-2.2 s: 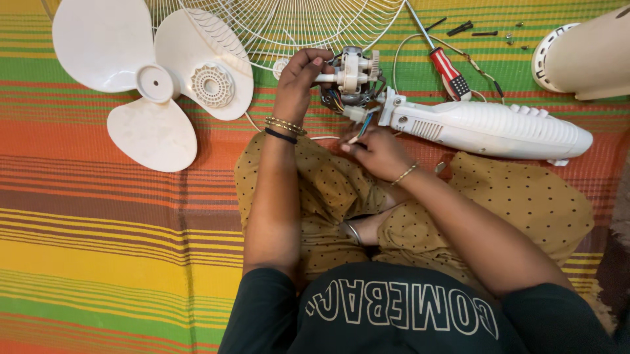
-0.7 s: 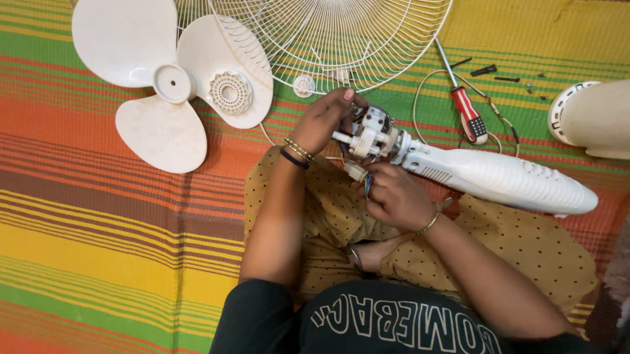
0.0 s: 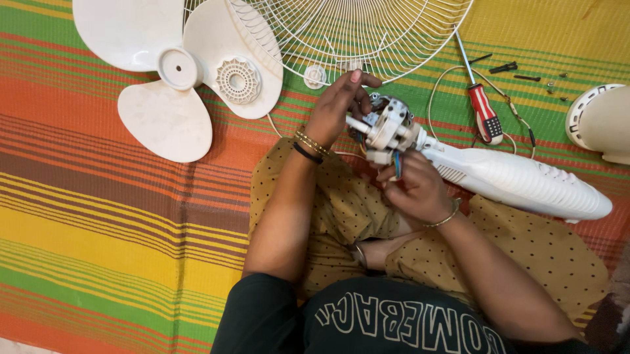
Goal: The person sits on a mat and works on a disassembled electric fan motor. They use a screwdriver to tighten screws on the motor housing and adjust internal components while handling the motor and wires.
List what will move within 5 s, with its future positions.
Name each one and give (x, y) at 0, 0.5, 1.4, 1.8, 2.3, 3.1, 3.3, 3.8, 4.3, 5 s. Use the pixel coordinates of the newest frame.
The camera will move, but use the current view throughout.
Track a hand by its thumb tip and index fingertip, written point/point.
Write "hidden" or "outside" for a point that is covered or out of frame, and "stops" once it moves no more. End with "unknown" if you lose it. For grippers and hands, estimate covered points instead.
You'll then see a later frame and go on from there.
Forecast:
fan motor with gearbox and wires: (390, 128) (394, 106) (391, 106) (389, 106) (392, 105) (401, 118) (412, 122) (438, 158) (431, 154) (432, 150)
white fan body with switch buttons: (517, 183) (517, 183) (517, 183) (517, 183) (517, 183) (524, 180) (533, 181) (566, 192) stops
left hand: (352, 76)/(375, 88) (369, 89)/(372, 94) (349, 80)/(361, 77) (346, 93)/(361, 79) (368, 131)/(375, 79) (372, 134)/(374, 106) (381, 143)/(385, 113) (405, 177)/(414, 150) (409, 173)/(412, 146) (405, 166)/(409, 137)
right hand: (390, 187)/(384, 178) (402, 164)/(402, 157) (393, 172)/(392, 165) (384, 181)/(383, 178) (377, 176)/(377, 169) (423, 154)/(417, 142) (462, 149)/(433, 144) (494, 145)/(468, 145) (484, 146)/(462, 146) (477, 139)/(460, 142)

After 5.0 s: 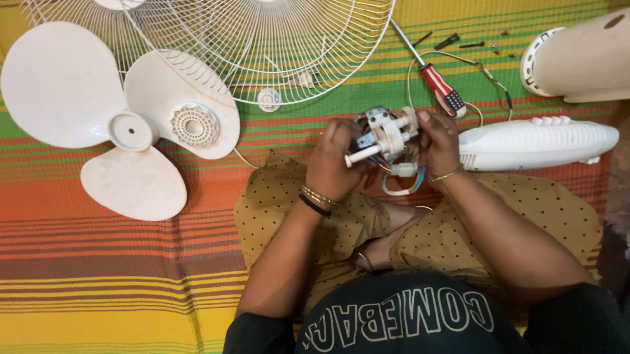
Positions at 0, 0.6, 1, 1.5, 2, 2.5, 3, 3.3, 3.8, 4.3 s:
fan motor with gearbox and wires: (385, 139) (372, 115) (372, 108) (371, 117) (367, 101) (367, 102) (368, 106) (369, 99) (372, 97) (376, 112)
white fan body with switch buttons: (524, 145) (526, 143) (520, 143) (520, 143) (520, 143) (520, 143) (520, 143) (524, 130) (544, 135) (534, 156)
left hand: (364, 162)/(358, 135) (357, 136)/(343, 111) (358, 125)/(342, 96) (350, 124)/(343, 86) (331, 109)/(342, 83) (337, 121)/(342, 83) (336, 126)/(343, 89) (345, 123)/(341, 84) (360, 116)/(344, 80) (334, 103)/(340, 81)
right hand: (424, 116)/(411, 123) (415, 95)/(406, 114) (397, 144)/(396, 134) (383, 204)/(402, 151) (351, 189)/(352, 161) (335, 209)/(341, 171) (429, 156)/(430, 123) (410, 151)/(425, 102) (418, 149)/(429, 116) (443, 178)/(444, 133)

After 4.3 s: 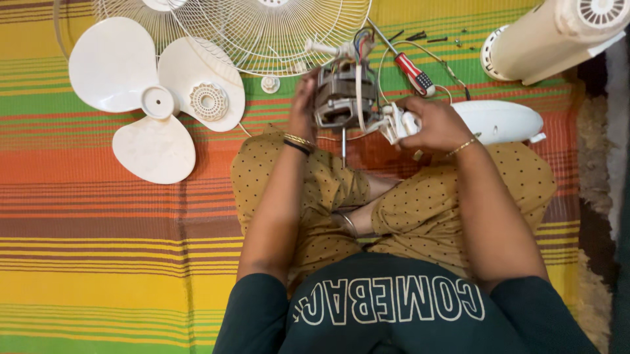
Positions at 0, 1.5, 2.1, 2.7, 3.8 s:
fan motor with gearbox and wires: (345, 93) (342, 111) (339, 118) (353, 123) (344, 108)
white fan body with switch buttons: (474, 123) (463, 128) (453, 131) (453, 123) (452, 110)
left hand: (310, 83)/(318, 69) (321, 93)/(343, 84) (323, 97)/(346, 82) (337, 102)/(359, 78) (317, 96)/(345, 81)
right hand: (401, 145)/(400, 107) (365, 118)/(377, 115) (341, 85)/(349, 80) (362, 89)/(365, 77) (338, 146)/(359, 82)

